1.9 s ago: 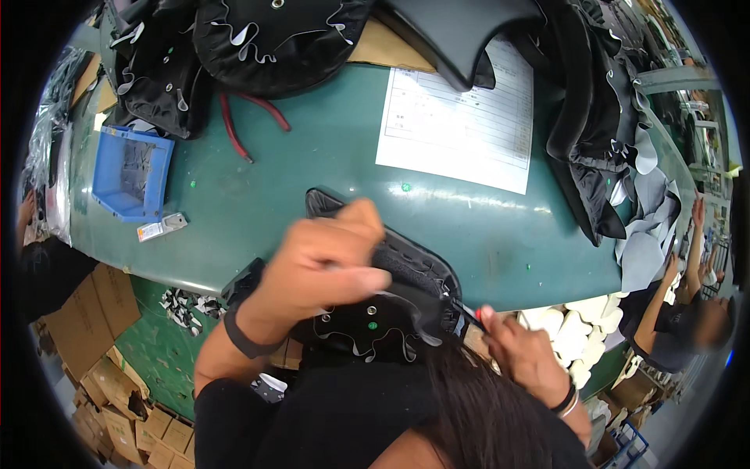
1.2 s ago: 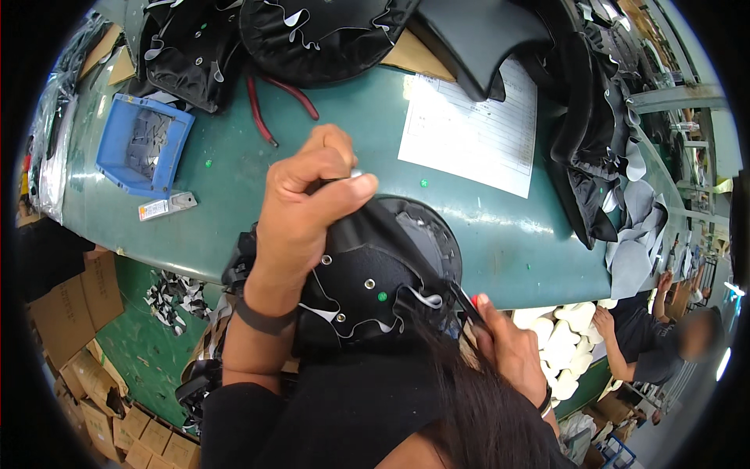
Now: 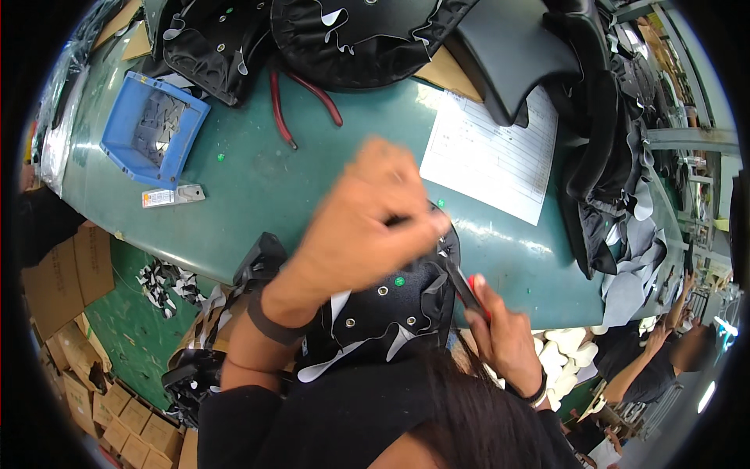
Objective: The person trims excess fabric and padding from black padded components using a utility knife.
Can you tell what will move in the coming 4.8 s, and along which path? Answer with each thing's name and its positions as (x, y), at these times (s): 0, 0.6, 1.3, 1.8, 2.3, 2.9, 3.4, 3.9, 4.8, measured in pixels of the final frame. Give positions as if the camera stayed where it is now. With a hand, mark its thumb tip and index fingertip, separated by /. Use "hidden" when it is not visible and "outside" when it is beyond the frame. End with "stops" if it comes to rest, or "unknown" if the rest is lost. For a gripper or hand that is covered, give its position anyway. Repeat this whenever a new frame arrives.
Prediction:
red utility knife: (471, 293) (480, 300) (475, 319) (470, 273) (448, 314) (453, 310) (458, 258) (491, 282) (477, 113)
black padded seat piece: (387, 293) (379, 278) (361, 260) (342, 246) (341, 243) (340, 224) (366, 297) (114, 48) (114, 48)
black padded seat piece: (363, 26) (363, 26) (363, 26) (363, 26) (363, 26) (363, 26) (363, 26) (363, 26) (366, 76)
black and white fabric strip: (404, 240) (414, 261) (441, 281) (394, 310) (405, 260) (378, 235) (379, 270) (254, 344) hidden
left hand: (435, 222)/(401, 223) (424, 248)/(391, 256) (452, 225)/(410, 242) (451, 257)/(422, 245) (429, 134)/(418, 162) (397, 180)/(383, 203) (416, 236)/(389, 241) (238, 348)/(247, 290) (236, 286)/(248, 243)
right hand: (469, 314)/(477, 273) (489, 328)/(485, 291) (467, 343)/(478, 306) (463, 293)/(480, 257) (452, 341)/(447, 308) (450, 330)/(459, 289) (470, 283)/(464, 244) (474, 299)/(486, 275) (448, 136)/(454, 118)

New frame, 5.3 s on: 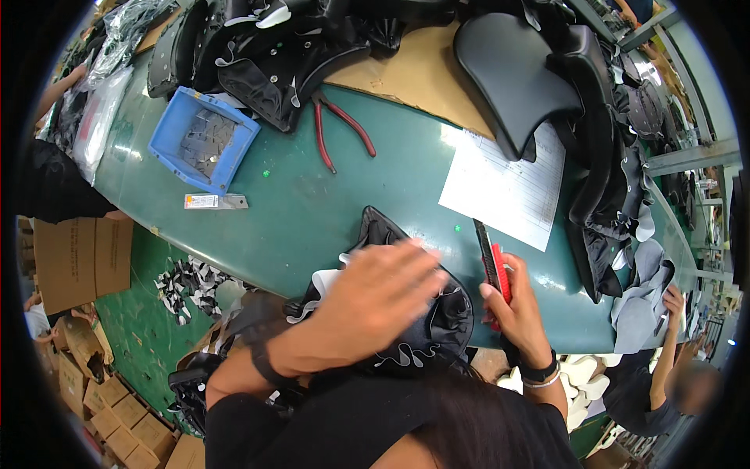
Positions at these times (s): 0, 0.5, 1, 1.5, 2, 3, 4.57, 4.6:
red utility knife: (495, 267) (462, 281) (485, 316) (482, 347) (471, 316) (479, 310) (485, 307) (485, 312)
black padded seat piece: (398, 299) (388, 294) (399, 293) (411, 285) (386, 290) (391, 263) (375, 266) (375, 266)
black and white fabric strip: hidden hidden hidden (443, 294) (428, 299) (410, 223) (424, 305) (426, 304)
left hand: (418, 307)/(432, 285) (421, 311)/(429, 299) (441, 308)/(440, 300) (438, 279)/(406, 287) (445, 273)/(418, 278) (404, 185)/(375, 202) (452, 281)/(425, 279) (452, 276)/(423, 278)
right hand: (486, 284)/(492, 261) (481, 304)/(446, 269) (501, 338)/(490, 302) (482, 372)/(489, 332) (472, 339)/(481, 299) (478, 332)/(487, 292) (498, 335)/(494, 299) (496, 340)/(494, 303)

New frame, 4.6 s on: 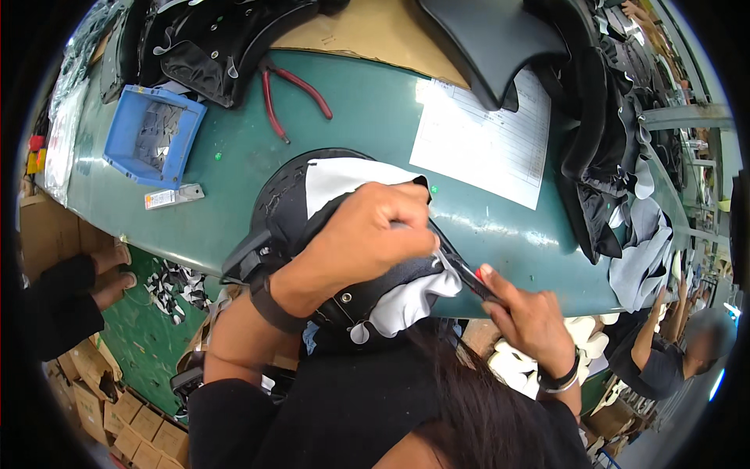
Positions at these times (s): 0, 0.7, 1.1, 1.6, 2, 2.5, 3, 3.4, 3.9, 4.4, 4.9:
red utility knife: (476, 281) (468, 233) (441, 301) (459, 269) (453, 294) (452, 263) (450, 274) (462, 269) (438, 283) (398, 132) outside
black padded seat piece: (343, 243) (338, 243) (342, 243) (330, 227) (333, 236) (343, 265) (343, 270) (343, 273) (348, 265) (271, 241) hidden
black and white fabric strip: (404, 281) (407, 258) (393, 207) (333, 188) (368, 228) (341, 251) (392, 231) (348, 251) (295, 368) hidden hidden
left hand: (432, 246)/(398, 251) (444, 212)/(422, 211) (426, 108)/(411, 146) (406, 281)/(381, 264) (376, 192)/(347, 203) (374, 155)/(355, 208) (392, 225)/(371, 216) (402, 296)/(381, 305) (277, 379)/(265, 367) (177, 214)/(209, 191) (193, 44)/(253, 48)
right hand: (490, 311)/(484, 271) (463, 258)/(471, 217) (443, 313)/(435, 271) (473, 291)/(459, 251) (459, 319)/(463, 279) (453, 289)/(456, 244) (455, 300)/(462, 254) (461, 288)/(468, 239) (440, 309)/(447, 270) (387, 173)/(382, 136) outside

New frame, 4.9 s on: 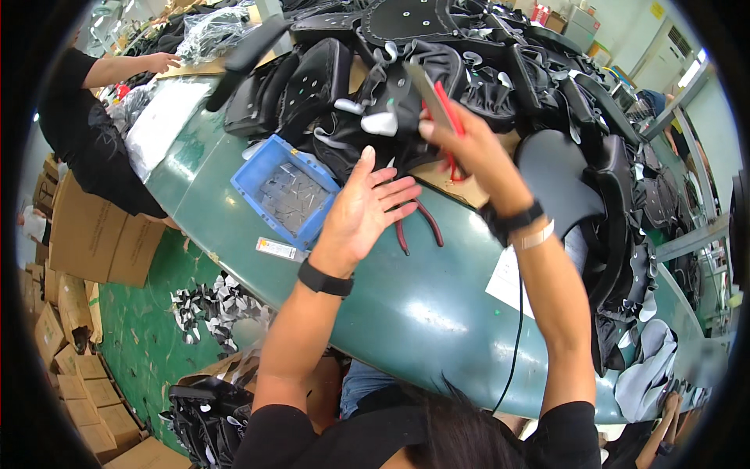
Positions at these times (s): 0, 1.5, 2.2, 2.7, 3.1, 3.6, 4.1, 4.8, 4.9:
red utility knife: (439, 108) (506, 387) (509, 361) (513, 351) (499, 337) (501, 363) (507, 355) (510, 368) (507, 372)
black padded seat piece: (246, 64) (226, 125) stops
black padded seat piece: (404, 94) (463, 334) (467, 339) (460, 340) (457, 331) (455, 327) (446, 325) (460, 312) (466, 311)
left hand: (366, 151)/(400, 172) (467, 390)/(455, 380) (483, 346)/(469, 341) (399, 315)/(389, 316) (477, 323)/(460, 318) (481, 336)/(466, 331) (483, 354)/(473, 340) (501, 342)/(477, 338) (502, 336)/(477, 334)
right hand: (425, 129)/(424, 118) (521, 406)/(511, 378) (522, 385)/(521, 351) (525, 375)/(524, 346) (508, 365)/(499, 334) (499, 384)/(505, 352) (513, 374)/(511, 343) (506, 387)/(513, 356) (503, 391)/(512, 359)

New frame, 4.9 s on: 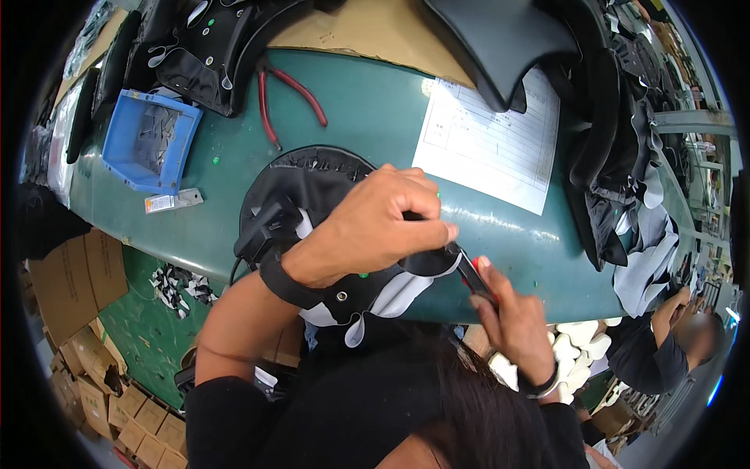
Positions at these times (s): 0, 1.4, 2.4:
red utility knife: (473, 279) (450, 248) (442, 248)
black padded seat piece: (334, 234) (319, 244) (318, 220)
left hand: (449, 240)/(408, 242) (372, 226)/(356, 233) (376, 246)/(341, 251)
right hand: (473, 304)/(477, 262) (473, 277)/(455, 234) (469, 283)/(453, 239)

